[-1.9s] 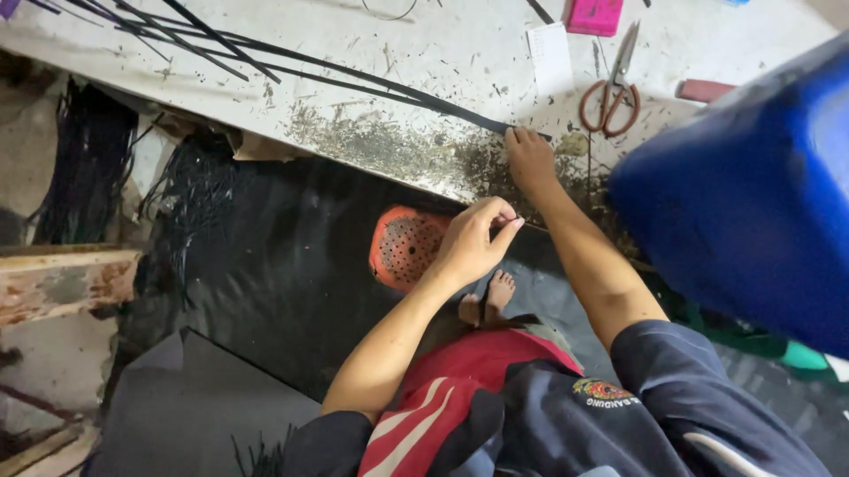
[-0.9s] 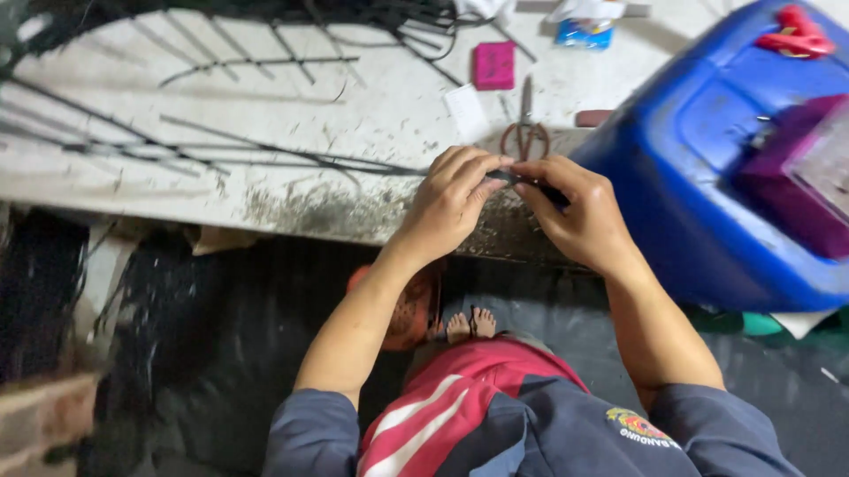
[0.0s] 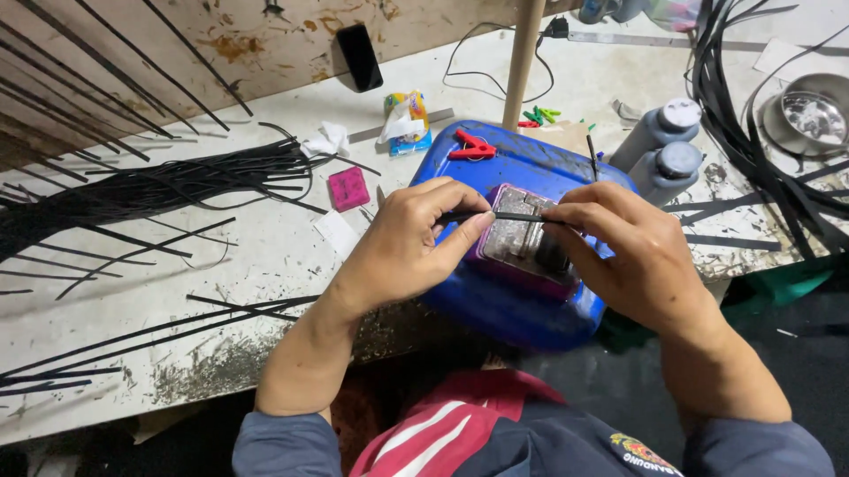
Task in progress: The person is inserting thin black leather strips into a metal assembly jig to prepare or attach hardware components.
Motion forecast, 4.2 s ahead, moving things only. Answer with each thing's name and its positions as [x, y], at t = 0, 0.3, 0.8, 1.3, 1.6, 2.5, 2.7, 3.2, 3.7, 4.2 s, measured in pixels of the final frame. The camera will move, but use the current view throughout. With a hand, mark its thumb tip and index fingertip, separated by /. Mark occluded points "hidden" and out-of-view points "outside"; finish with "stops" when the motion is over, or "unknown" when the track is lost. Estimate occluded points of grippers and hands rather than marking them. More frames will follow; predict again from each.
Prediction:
thin black leather strip: [511, 216] [516, 208] [493, 199] [477, 205] [466, 214] [446, 210] [448, 209] [449, 210] [483, 183] [526, 204]
left hand: [486, 217]/[484, 218] [492, 214]/[490, 219] [471, 215]/[477, 219] [467, 219]/[480, 214] [454, 227]/[468, 216] [457, 222]/[445, 219] [451, 221]/[440, 219] [449, 219]/[438, 220] [472, 201]/[481, 174] [502, 217]/[511, 217]
right hand: [551, 225]/[546, 213] [553, 230]/[548, 214] [581, 206]/[575, 206] [571, 215]/[568, 201] [558, 217]/[553, 203] [528, 223]/[529, 220] [531, 225]/[526, 221] [529, 230]/[525, 223] [555, 211]/[536, 199] [563, 231]/[540, 222]

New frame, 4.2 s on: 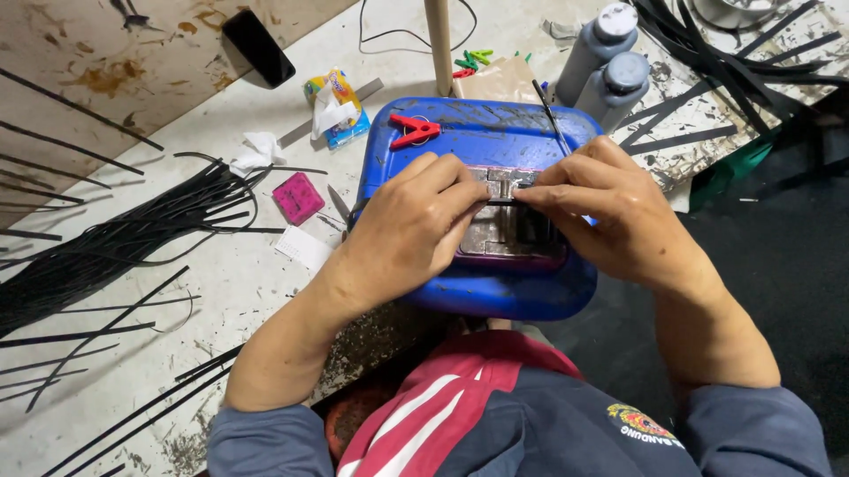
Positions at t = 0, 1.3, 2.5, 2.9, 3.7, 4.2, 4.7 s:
thin black leather strip: [499, 201] [523, 208] [536, 213] [532, 213] [530, 209] stops
left hand: [471, 204]/[481, 203] [500, 213]/[500, 219] [504, 224]/[503, 221] [504, 222]/[507, 221] [503, 218]/[498, 221] stops
right hand: [540, 200]/[514, 196] [553, 212]/[530, 207] [592, 215]/[571, 214] [569, 221]/[549, 213] [565, 214]/[544, 209] stops

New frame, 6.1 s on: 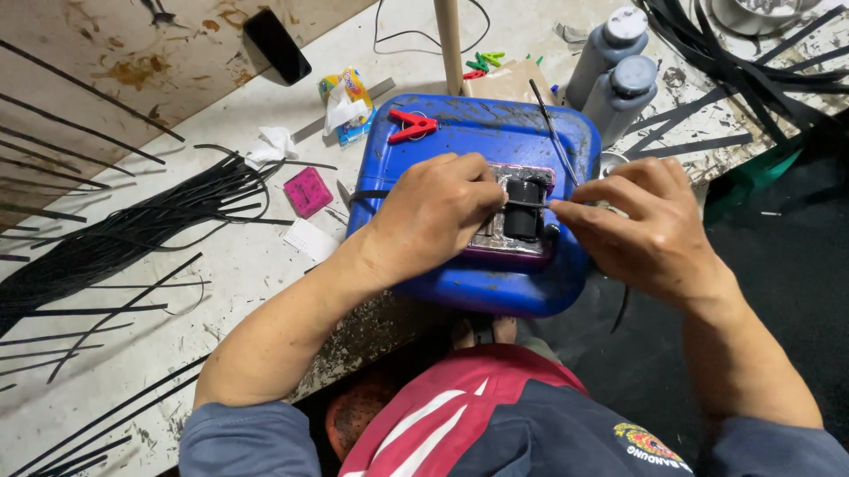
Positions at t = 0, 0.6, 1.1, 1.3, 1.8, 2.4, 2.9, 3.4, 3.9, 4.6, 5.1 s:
right hand: [562, 211]/[552, 208] [547, 208]/[525, 200] [540, 208]/[519, 201] [576, 208]/[558, 209] [579, 213]/[567, 209] [563, 211]/[553, 208] [555, 212]/[542, 204] [546, 216]/[534, 204] [531, 203]/[518, 200] [573, 213]/[554, 211] [576, 214]/[559, 210]

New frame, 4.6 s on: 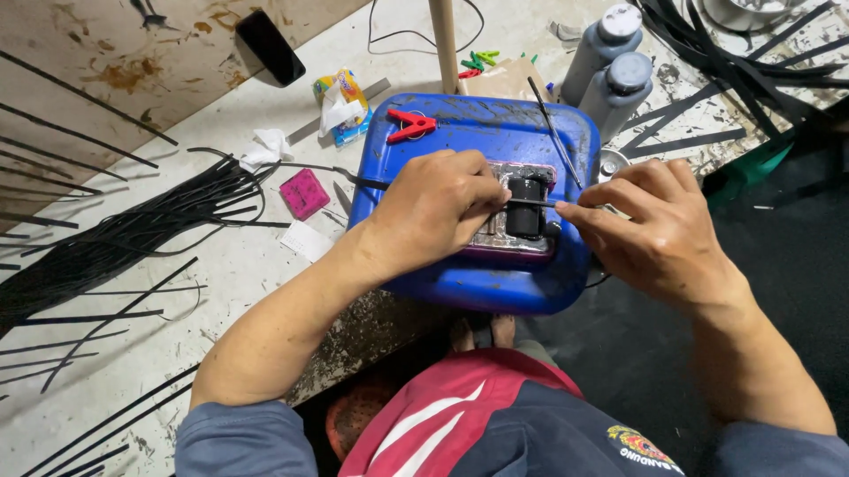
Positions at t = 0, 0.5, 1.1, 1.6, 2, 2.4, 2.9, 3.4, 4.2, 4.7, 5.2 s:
thin black leather strip: [532, 203] [534, 203] [521, 200] [517, 200] [530, 201] [537, 201] [536, 201] [537, 200] [528, 200] [533, 199] [555, 201]
left hand: [496, 209]/[503, 205] [496, 211]/[502, 208] [493, 207]/[502, 204] [493, 207]/[504, 203] [493, 209]/[502, 204] [494, 206]/[502, 203] [496, 206]/[500, 203] [492, 204]/[498, 203] [496, 205]/[508, 195] [490, 210]/[525, 194] [530, 192]/[546, 177]
right hand: [574, 210]/[556, 209] [578, 211]/[560, 207] [558, 208]/[537, 200] [553, 211]/[527, 201] [570, 210]/[556, 207] [585, 206]/[565, 207] [577, 208]/[564, 207] [579, 207]/[566, 202] [566, 212]/[546, 204] [577, 209]/[546, 202] [601, 208]/[574, 206]

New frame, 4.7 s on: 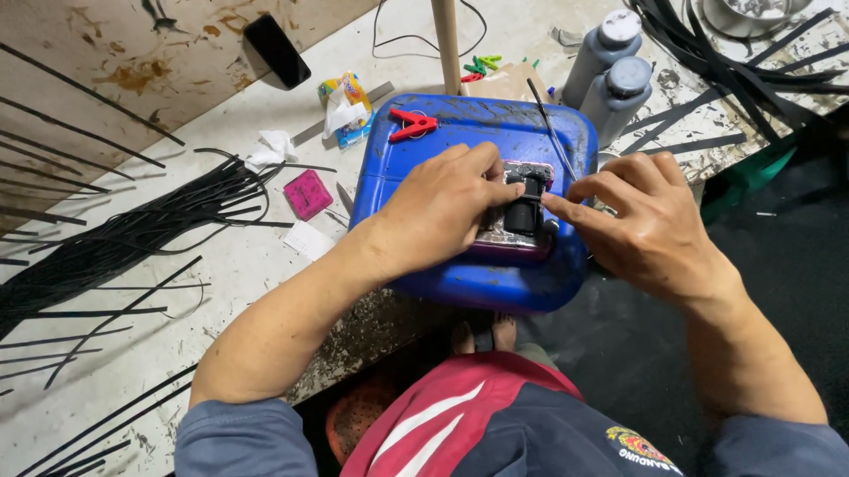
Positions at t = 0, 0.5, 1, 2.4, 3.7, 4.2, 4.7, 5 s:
thin black leather strip: [532, 197] [553, 199] [577, 204] [485, 356] [469, 455] outside outside outside
left hand: [489, 208]/[524, 193] [528, 191]/[544, 176] [549, 198]/[572, 172] [500, 375]/[503, 384] outside outside outside outside
right hand: [575, 207]/[544, 200] [599, 207]/[572, 205] [628, 213]/[599, 208] [529, 310]/[511, 313] [496, 424]/[513, 422] outside outside outside

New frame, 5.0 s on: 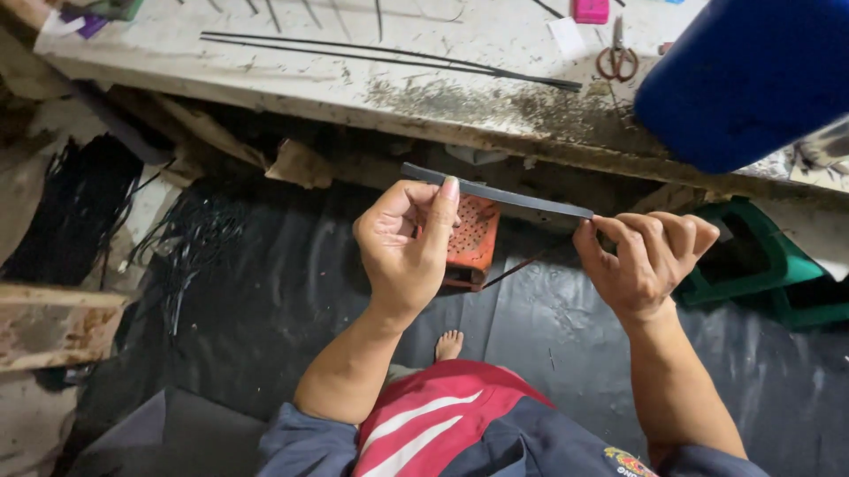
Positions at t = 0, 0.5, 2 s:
thin black leather strip: [570, 211] [453, 360] outside
left hand: [450, 188]/[452, 217] [330, 365]/[341, 376] outside
right hand: [590, 212]/[600, 231] [482, 341]/[486, 350] outside

